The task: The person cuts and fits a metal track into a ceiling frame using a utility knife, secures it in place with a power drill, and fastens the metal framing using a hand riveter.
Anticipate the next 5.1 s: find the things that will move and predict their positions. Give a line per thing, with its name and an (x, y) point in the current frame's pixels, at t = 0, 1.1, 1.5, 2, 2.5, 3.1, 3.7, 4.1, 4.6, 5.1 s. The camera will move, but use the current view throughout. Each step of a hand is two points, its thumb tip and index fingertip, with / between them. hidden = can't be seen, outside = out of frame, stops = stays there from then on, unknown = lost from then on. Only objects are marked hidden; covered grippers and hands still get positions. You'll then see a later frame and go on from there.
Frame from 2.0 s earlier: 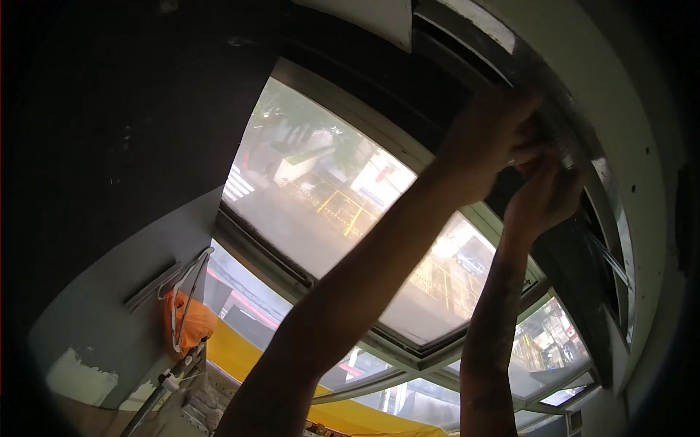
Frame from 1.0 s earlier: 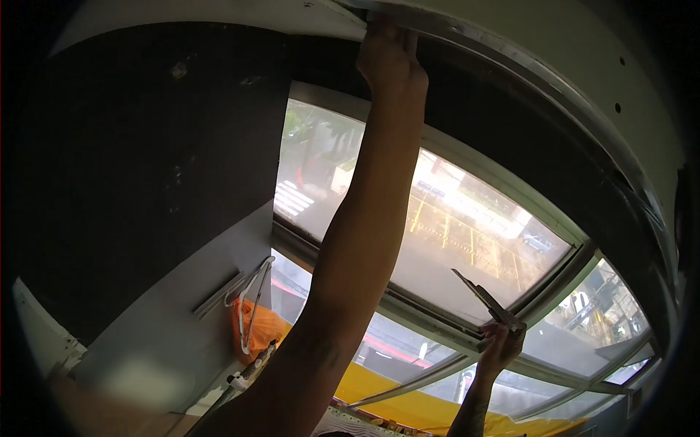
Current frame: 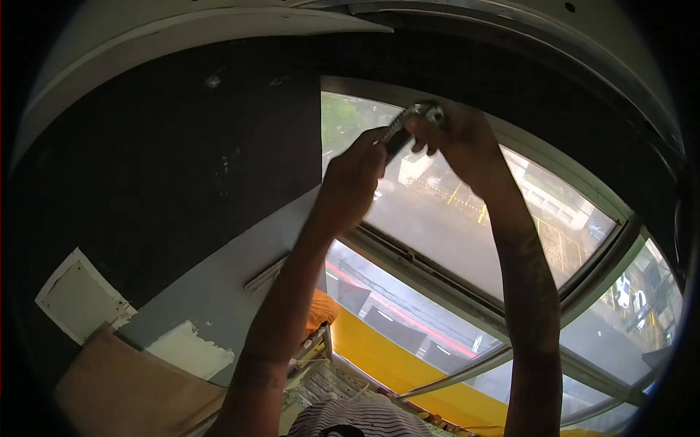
utility knife: (401, 129) (345, 54) (348, 35) (361, 34) (346, 42) (333, 153) (310, 144) (365, 46) (352, 38) (327, 43)
left hand: (379, 148)/(379, 130) (344, 34)/(361, 42) (338, 23)/(349, 23) (364, 20)/(376, 23) (364, 25)/(369, 35) (324, 163)/(332, 186) (303, 133)/(323, 142) (351, 32)/(369, 30) (342, 18)/(351, 18) (324, 25)/(334, 33)
right hand: (409, 120)/(411, 121) (555, 45)/(547, 37) (577, 40)/(564, 26) (553, 45)/(553, 34) (575, 39)/(560, 25) (397, 20)/(394, 0) (396, 163)/(387, 149) (508, 23)/(486, 17) (503, 9)/outside (512, 13)/(495, 1)

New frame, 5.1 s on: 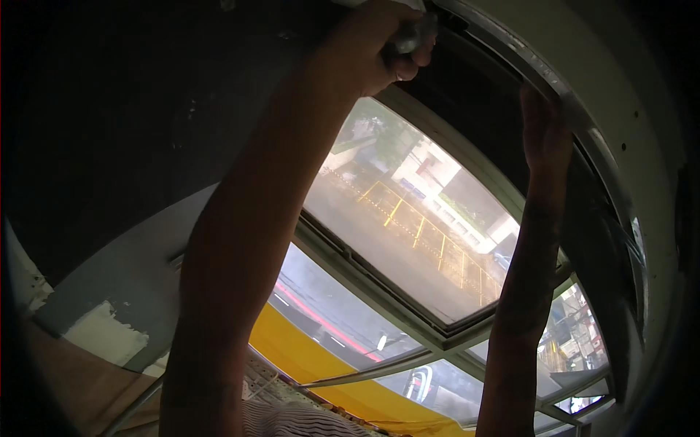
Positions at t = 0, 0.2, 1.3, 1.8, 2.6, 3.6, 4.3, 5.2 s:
utility knife: (411, 33) (416, 23) (458, 40) (458, 45) (458, 61) (455, 175) (439, 422) hidden
left hand: (419, 15)/(429, 30) (421, 6)/(434, 21) (460, 26)/(457, 27) (460, 29)/(460, 34) (469, 38)/(471, 47) (413, 154)/(401, 166) (393, 400)/(385, 401) (317, 405)/(317, 403)
right hand: (556, 95)/(547, 78) (555, 93)/(546, 78) (553, 91)/(545, 74) (554, 92)/(543, 76) (556, 93)/(545, 75) (460, 125)/(446, 124) outside outside

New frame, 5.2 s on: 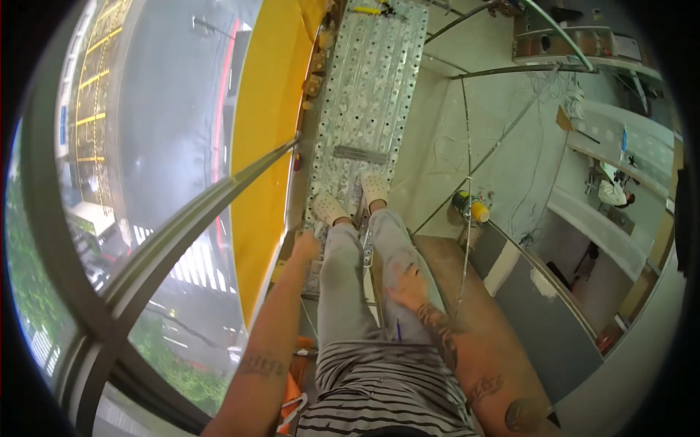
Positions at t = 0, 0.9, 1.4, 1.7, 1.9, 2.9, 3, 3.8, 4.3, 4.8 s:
short metal track piece: (360, 155) (352, 155) (275, 241) outside hidden hidden hidden hidden hidden hidden
left hand: (315, 240)/(312, 231) (345, 158)/(349, 150) (292, 308)/(306, 265) outside/(195, 402) outside unknown
right hand: (389, 285)/(398, 266) (399, 270)/(401, 252) (342, 241)/(325, 233) outside/(115, 417) unknown

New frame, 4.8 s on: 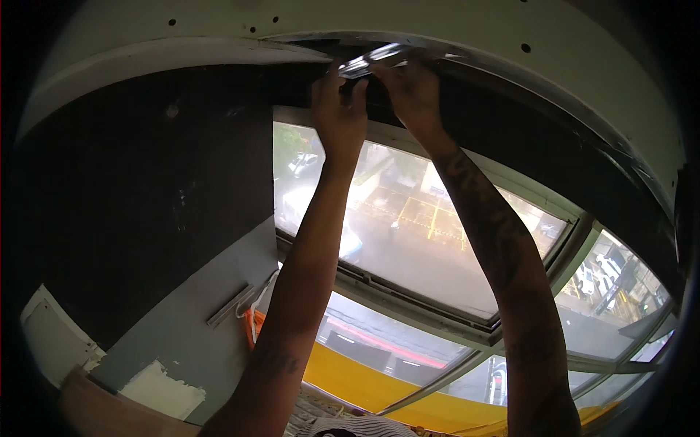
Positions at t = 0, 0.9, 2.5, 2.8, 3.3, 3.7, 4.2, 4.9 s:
short metal track piece: (374, 59) (407, 59) (411, 53) (407, 55) (362, 55) (354, 46) (345, 44) (333, 62)
left hand: (364, 86)/(345, 62) (363, 64)/(354, 55) (364, 63)/(368, 57) (349, 68)/(355, 64) (347, 83)/(345, 76) (368, 74)/(369, 70) (369, 57)/(347, 50) (355, 66)/(326, 61)
right hand: (378, 71)/(377, 64) (378, 66)/(379, 63) (394, 61)/(391, 57) (373, 66)/(375, 61) (370, 81)/(365, 61) (378, 76)/(375, 58) (384, 70)/(380, 53) (372, 94)/(364, 54)

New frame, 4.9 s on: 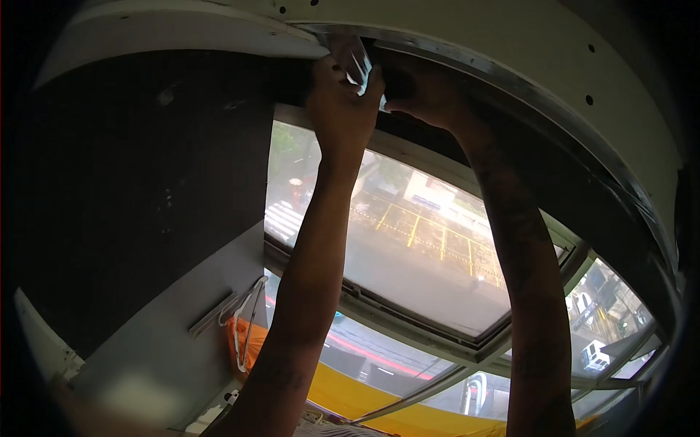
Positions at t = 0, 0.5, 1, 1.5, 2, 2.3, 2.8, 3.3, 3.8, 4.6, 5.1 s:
short metal track piece: (355, 63) (364, 65) (368, 52) (377, 49) (390, 38) (390, 37) (391, 44) (387, 59) (399, 54) stops
left hand: (383, 72)/(350, 61) (376, 60)/(351, 46) (365, 88)/(353, 64) (385, 87)/(365, 68) (393, 92)/(373, 71) (400, 81)/(376, 71) (412, 89)/(381, 79) (400, 113)/(365, 85) (416, 72)/(401, 48) (415, 68)/(411, 66) (406, 68)/(407, 65)
right hand: (390, 104)/(387, 59) (381, 99)/(386, 90) (372, 69)/(381, 52) (384, 70)/(386, 66) (393, 68)/(396, 63) (398, 66)/(398, 58) (387, 73)/(392, 72) (406, 97)/(416, 88) (427, 84)/(436, 69) (448, 82)/(450, 67) (439, 77)/(446, 74)

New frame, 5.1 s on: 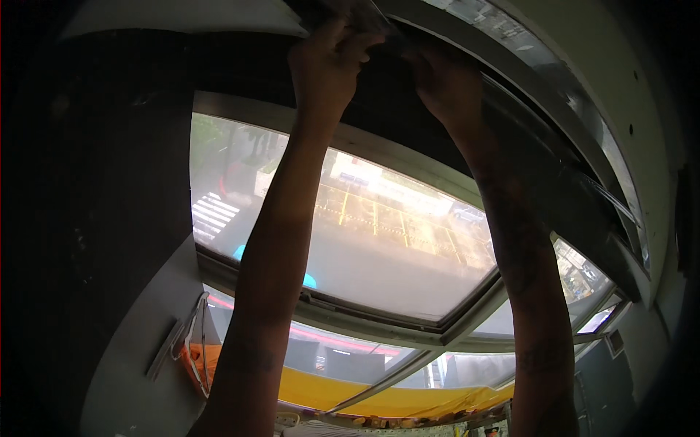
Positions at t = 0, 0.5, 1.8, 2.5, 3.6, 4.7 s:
short metal track piece: (367, 22) (351, 22) (331, 21) (295, 19) (323, 6) (291, 10)
left hand: (374, 41)/(374, 38) (397, 38)/(354, 10) (349, 17)/outside (292, 229)/(282, 208) (334, 364)/(333, 353) (256, 409)/(246, 389)
right hand: (410, 55)/(417, 52) (382, 53)/(384, 46) (322, 44)/(322, 22) (303, 27)/(320, 6) (328, 17)/(324, 11) (298, 28)/(310, 24)

